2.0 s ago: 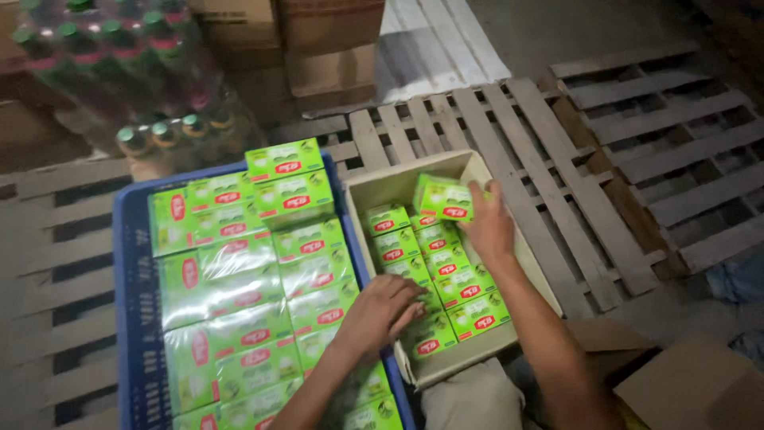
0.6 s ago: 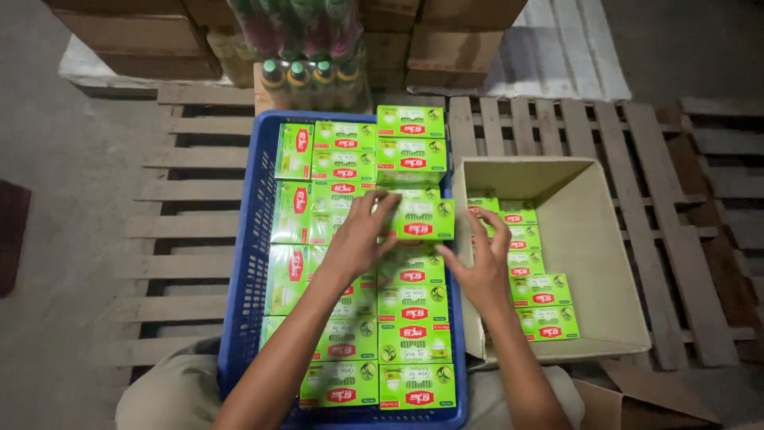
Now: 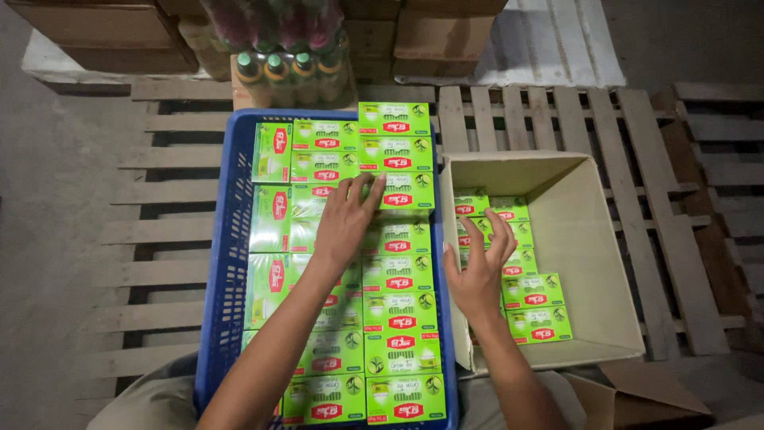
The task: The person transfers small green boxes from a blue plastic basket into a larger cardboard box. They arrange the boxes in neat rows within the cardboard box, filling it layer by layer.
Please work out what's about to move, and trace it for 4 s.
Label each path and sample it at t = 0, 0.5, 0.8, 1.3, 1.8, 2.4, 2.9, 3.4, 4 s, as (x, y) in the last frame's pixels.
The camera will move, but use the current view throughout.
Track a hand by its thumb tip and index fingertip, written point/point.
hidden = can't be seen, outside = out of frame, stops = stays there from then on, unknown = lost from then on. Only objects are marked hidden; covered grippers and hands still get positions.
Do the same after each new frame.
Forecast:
small green tea box: (534, 290) (534, 290) (534, 290) (534, 290) (527, 288) (518, 293) (526, 287) (519, 272) (537, 259)
left hand: (372, 213)/(382, 182) (383, 207)/(403, 164) (387, 206)/(402, 163) (392, 213)/(401, 164) (482, 320)/(499, 272) (485, 332)/(494, 307) (484, 338)/(495, 306) (489, 340)/(501, 306) (492, 335)/(504, 302)
right hand: (451, 246)/(459, 220) (455, 245)/(462, 221) (455, 244)/(464, 219) (452, 254)/(471, 222) (540, 296)/(536, 266) (534, 296)/(516, 272) (542, 307)/(527, 271) (543, 278)/(534, 262) (566, 286)/(562, 244)

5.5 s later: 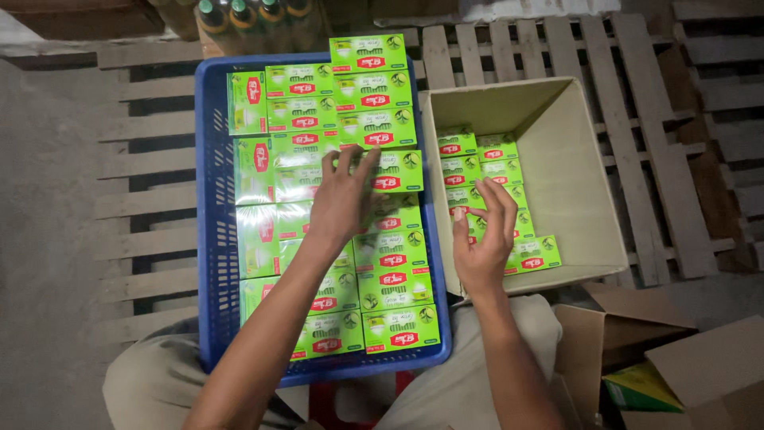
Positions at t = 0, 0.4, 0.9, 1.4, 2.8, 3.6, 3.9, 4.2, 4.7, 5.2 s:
small green tea box: (460, 171) (460, 171) (460, 171) (460, 171) (452, 181) (460, 174) (480, 167) (487, 177) (397, 253) (390, 217)
left hand: (375, 198)/(377, 151) (373, 190)/(375, 149) (367, 188)/(376, 147) (370, 191)/(375, 148) (456, 267)/(471, 238) (458, 263)/(475, 229) (447, 288)/(453, 245) (391, 275)/(382, 244) (381, 301)/(359, 242) (365, 252)/(356, 201)
right hand: (462, 212)/(480, 183) (460, 213)/(473, 184) (449, 215)/(456, 185) (444, 221)/(456, 190) (483, 165)/(489, 173) (469, 159)/(492, 157) (500, 160)/(523, 158) (534, 186)/(535, 180) (426, 240)/(438, 225) (500, 236)/(500, 220)

